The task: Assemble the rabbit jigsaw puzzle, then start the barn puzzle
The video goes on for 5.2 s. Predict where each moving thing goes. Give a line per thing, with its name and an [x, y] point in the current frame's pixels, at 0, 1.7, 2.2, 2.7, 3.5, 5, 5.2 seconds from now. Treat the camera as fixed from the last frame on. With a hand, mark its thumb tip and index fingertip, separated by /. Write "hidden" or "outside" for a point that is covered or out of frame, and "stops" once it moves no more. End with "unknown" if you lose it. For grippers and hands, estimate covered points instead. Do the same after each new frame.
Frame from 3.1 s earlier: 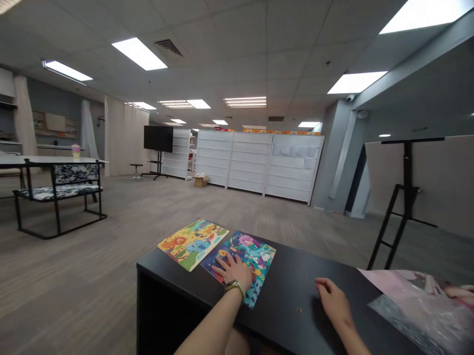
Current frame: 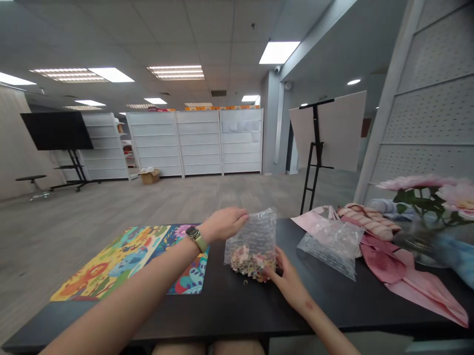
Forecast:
clear plastic puzzle bag: [252, 244] hidden [309, 230] stops
pile of loose jigsaw pieces: [253, 264] [248, 265] [247, 262] [244, 260] [251, 245] [257, 255] [257, 255]
left hand: [250, 217]/[246, 225] [221, 280]/[233, 256] [220, 280]/[229, 261] [227, 245]/[232, 232] [219, 251]/[226, 250] [255, 295]/[261, 283] [242, 299]/[251, 282]

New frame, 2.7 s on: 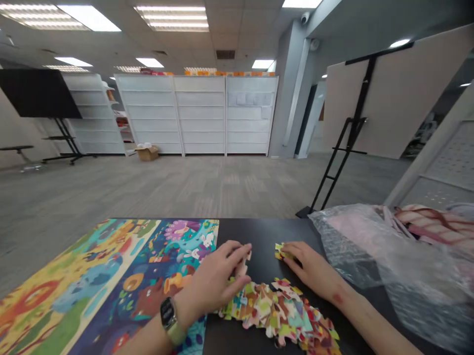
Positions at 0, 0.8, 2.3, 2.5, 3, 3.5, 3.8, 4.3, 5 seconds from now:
pile of loose jigsaw pieces: [278, 312] [279, 267] [286, 280] stops
orange and purple jigsaw piece: hidden hidden [364, 341] [364, 341] [364, 341] [364, 341] [364, 341] [348, 340] outside
sky and barn roof corner jigsaw piece: hidden hidden hidden hidden [363, 292] outside outside [395, 338] [395, 338]
left hand: [245, 273]/[251, 249] [228, 275]/[240, 272] outside outside/[285, 342] outside/[280, 332] outside outside outside/[246, 342] outside/[243, 339]
right hand: [283, 257]/[276, 254] [284, 296]/[273, 264] outside/[382, 353] outside/[347, 325] [368, 309]/[354, 291] outside/[398, 350] outside outside/[361, 343] outside

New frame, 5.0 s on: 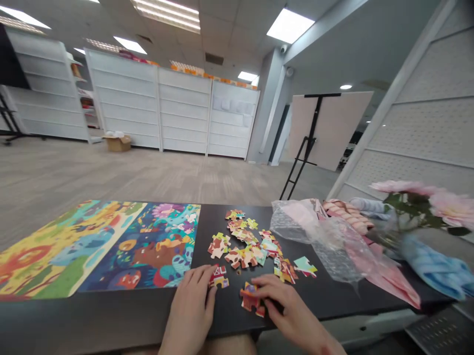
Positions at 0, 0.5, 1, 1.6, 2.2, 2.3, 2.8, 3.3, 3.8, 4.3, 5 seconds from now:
orange and purple jigsaw piece: [253, 298] [220, 301] [219, 297] [237, 304] [226, 308] [226, 306] [219, 299] [216, 301] [216, 297] [215, 303] [260, 302]
left hand: [211, 283]/[217, 270] [205, 287]/[219, 278] [205, 292]/[218, 280] [205, 294]/[216, 284] [208, 288]/[217, 285] [208, 287]/[217, 284] [206, 286]/[219, 282] [202, 296]/[219, 283] [200, 298]/[218, 281] [201, 292]/[218, 280] [215, 294]/[224, 277]
right hand: [270, 300]/[252, 294] [233, 311]/[219, 316] [231, 306]/[217, 310] [242, 310]/[233, 303] [231, 315]/[223, 311] [233, 315]/[227, 302] [224, 309]/[221, 310] [223, 311]/[217, 310] [224, 310]/[222, 299] [229, 319]/[218, 320] [312, 277]/[308, 269]

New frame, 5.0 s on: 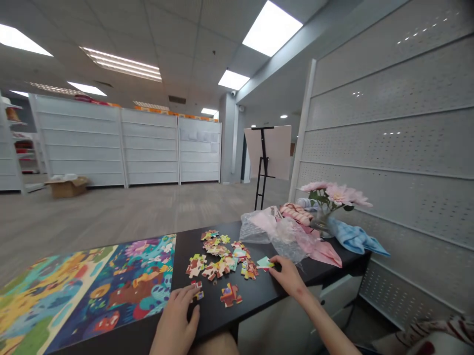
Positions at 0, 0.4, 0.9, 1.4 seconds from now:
red barn door jigsaw piece: [197, 290] [194, 290] [198, 297] [199, 304]
sky and barn roof corner jigsaw piece: [265, 263] [265, 263] [270, 263] [204, 275]
left hand: [195, 305]/[202, 288] [184, 301]/[191, 285] [194, 302]/[199, 306] [191, 311]/[195, 305]
right hand: [272, 267]/[269, 262] [266, 267]/[262, 256] [270, 258]/[269, 255] [207, 272]/[206, 271]

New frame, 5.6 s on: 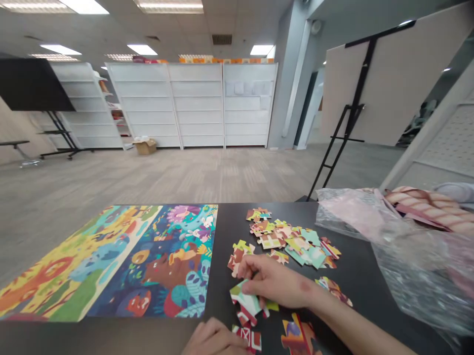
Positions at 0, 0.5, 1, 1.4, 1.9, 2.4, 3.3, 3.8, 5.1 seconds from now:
red barn door jigsaw piece: hidden hidden [245, 342] [242, 350] [237, 346] [233, 343] [231, 346] [227, 339] [227, 339]
sky and barn roof corner jigsaw piece: [247, 299] [238, 301] [231, 303] [230, 304] [229, 305] [231, 310] [228, 309] [225, 304] [225, 304]
sky and green field jigsaw piece: [268, 305] [278, 277] [272, 286] [270, 282] [283, 284] stops
pink and brown cow jigsaw piece: [237, 261] [237, 261] [237, 261] [237, 261] [237, 261] [237, 261] [237, 261] [237, 261] [242, 280]
right hand: [241, 292]/[241, 279] [260, 270]/[254, 270] [275, 303]/[263, 283] [269, 298]/[261, 281] [242, 325]/[232, 298] [245, 327]/[236, 308] [239, 312]/[235, 311] [275, 259]/[264, 262] [254, 284]/[249, 282]

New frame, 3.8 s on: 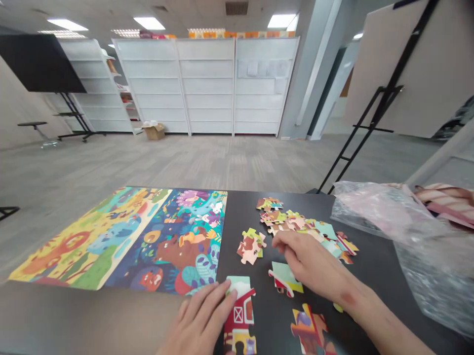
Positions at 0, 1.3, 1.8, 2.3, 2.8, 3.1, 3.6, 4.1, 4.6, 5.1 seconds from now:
sky and green field jigsaw piece: [286, 278] [286, 278] [286, 278] [286, 278] [286, 278] [286, 278] [286, 278] [302, 285] [304, 279] [304, 279]
red and yellow barn jigsaw piece: hidden hidden hidden [368, 263] [261, 305] [259, 304] [259, 311] [261, 307] stops
pink and brown cow jigsaw piece: [250, 249] [252, 268] [239, 254] stops
right hand: [289, 251]/[276, 253] [266, 273]/[261, 271] [326, 232]/[305, 221] [381, 269]/[366, 250] [274, 318]/[258, 327] [279, 317]/[258, 322] [280, 324]/[248, 328] [313, 302]/[299, 288] [274, 333]/[257, 306] [265, 344]/[244, 287]

